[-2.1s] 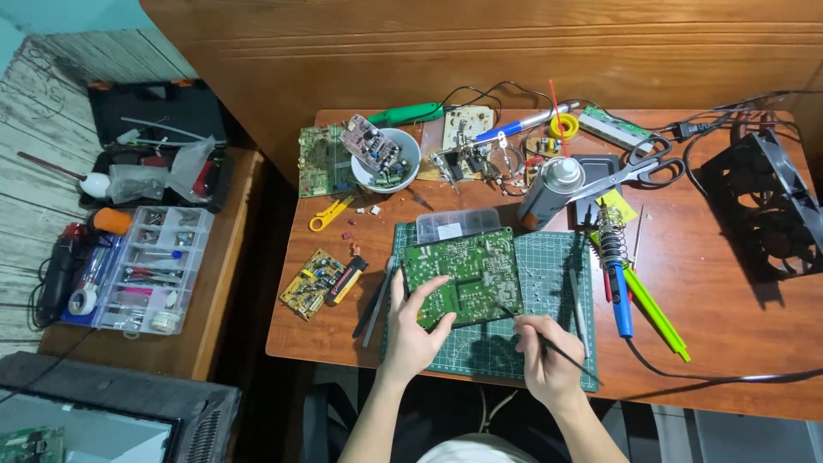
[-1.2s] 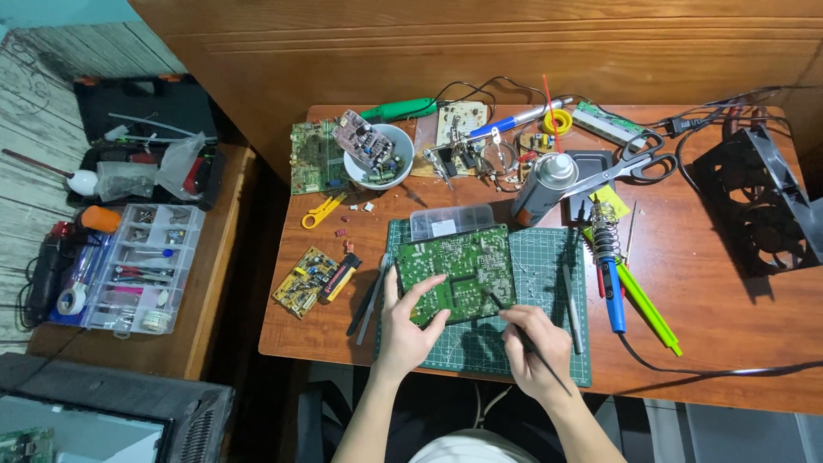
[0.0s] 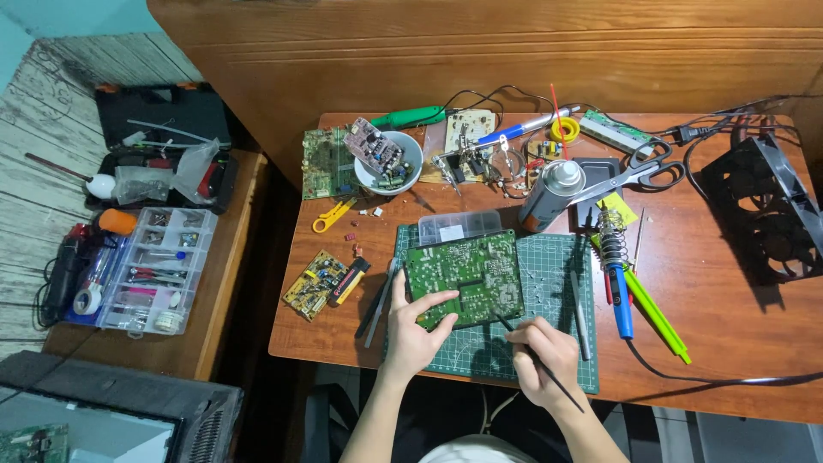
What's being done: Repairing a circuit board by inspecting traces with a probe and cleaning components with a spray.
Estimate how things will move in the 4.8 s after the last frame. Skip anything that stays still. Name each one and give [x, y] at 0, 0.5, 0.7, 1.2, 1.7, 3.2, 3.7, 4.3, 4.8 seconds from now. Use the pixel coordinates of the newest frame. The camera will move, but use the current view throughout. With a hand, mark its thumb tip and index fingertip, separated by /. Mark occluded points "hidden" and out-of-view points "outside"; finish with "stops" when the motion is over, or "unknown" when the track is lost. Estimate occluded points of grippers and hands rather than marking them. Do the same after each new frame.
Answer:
thin black brush: [539, 363] [534, 355] [551, 364] [531, 354] [543, 368] [522, 357] [530, 371] [524, 368] [517, 356]
right hand: [523, 343]/[509, 344] [519, 336]/[507, 327] [534, 343]/[520, 343] [514, 336]/[505, 327] [531, 337]/[510, 350] [503, 346]/[491, 336] [509, 352]/[497, 355] [501, 351]/[496, 357] [494, 343]/[485, 331]

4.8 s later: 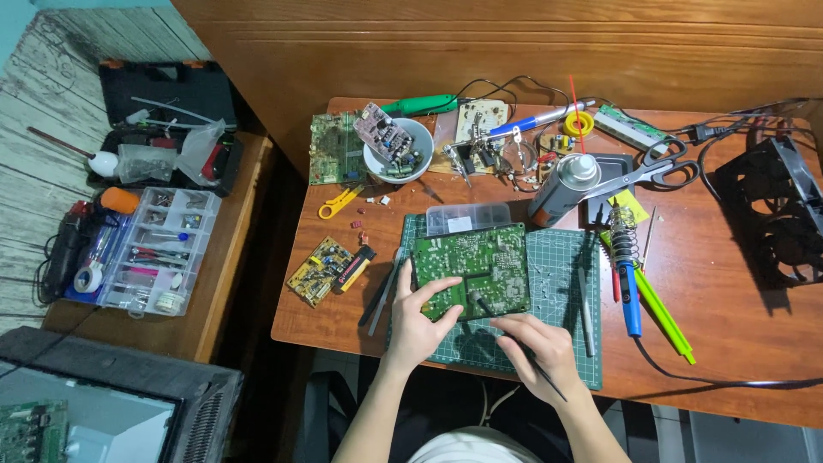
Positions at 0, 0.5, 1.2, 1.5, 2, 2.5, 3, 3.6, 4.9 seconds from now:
thin black brush: [523, 350] [523, 357] [514, 357] [518, 351] [528, 362] [522, 355] [543, 369] [536, 365] [544, 366]
right hand: [501, 336]/[492, 323] [502, 342]/[491, 334] [489, 337]/[493, 336] [502, 333]/[497, 337] [513, 338]/[511, 358] [503, 335]/[499, 341] [533, 336]/[515, 356] [523, 335]/[506, 349] [535, 333]/[514, 345]

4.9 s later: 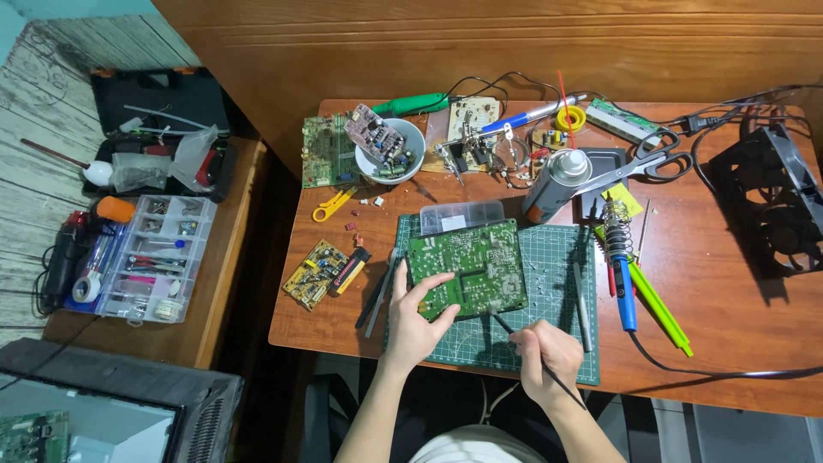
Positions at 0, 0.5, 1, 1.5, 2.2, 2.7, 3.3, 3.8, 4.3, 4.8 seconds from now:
thin black brush: [540, 363] [547, 367] [541, 362] [540, 346] [566, 319] [562, 336] [560, 336] [559, 339] [546, 338] [554, 343]
right hand: [530, 330]/[509, 342] [540, 335]/[517, 348] [529, 329]/[512, 345] [517, 335]/[515, 330] [546, 325]/[543, 325] [525, 321]/[523, 327] [523, 321]/[523, 329] [525, 323]/[525, 329] [512, 326]/[514, 333] [519, 326]/[519, 333]

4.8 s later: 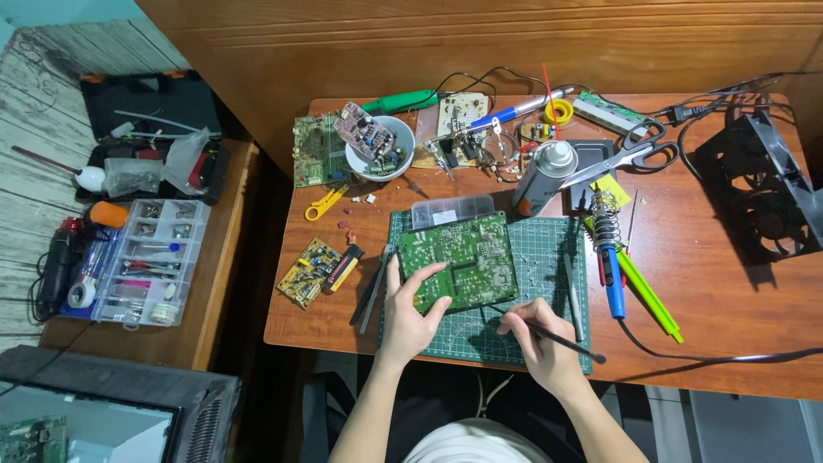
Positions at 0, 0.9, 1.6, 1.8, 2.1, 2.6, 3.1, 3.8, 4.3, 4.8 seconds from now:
thin black brush: [545, 333] [537, 336] [543, 340] [541, 341] [538, 343] [536, 343] [558, 344] [535, 359] [523, 362] [525, 363]

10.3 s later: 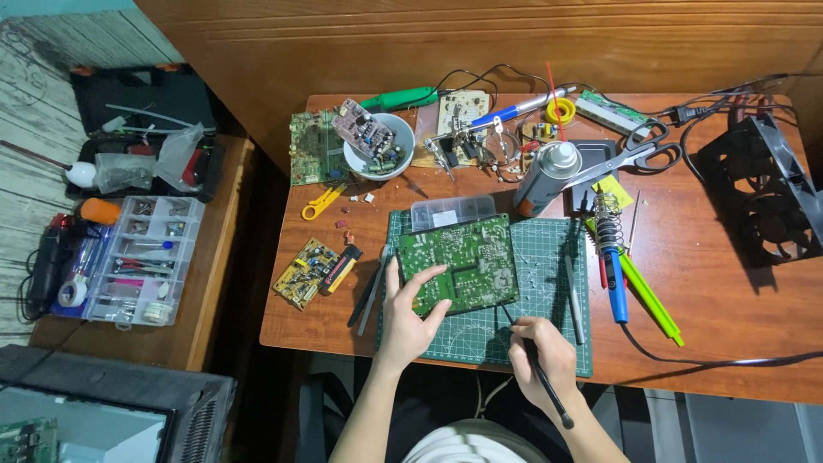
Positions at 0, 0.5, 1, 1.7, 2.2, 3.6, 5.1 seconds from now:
thin black brush: [536, 365] [535, 365] [533, 366] [535, 364] [519, 351] [517, 357] [514, 350]
right hand: [521, 339]/[519, 340] [519, 336]/[515, 332] [517, 337]/[514, 336] [520, 334]/[516, 335] [502, 333]/[492, 320] [507, 336]/[494, 332] [487, 322]/[496, 333]

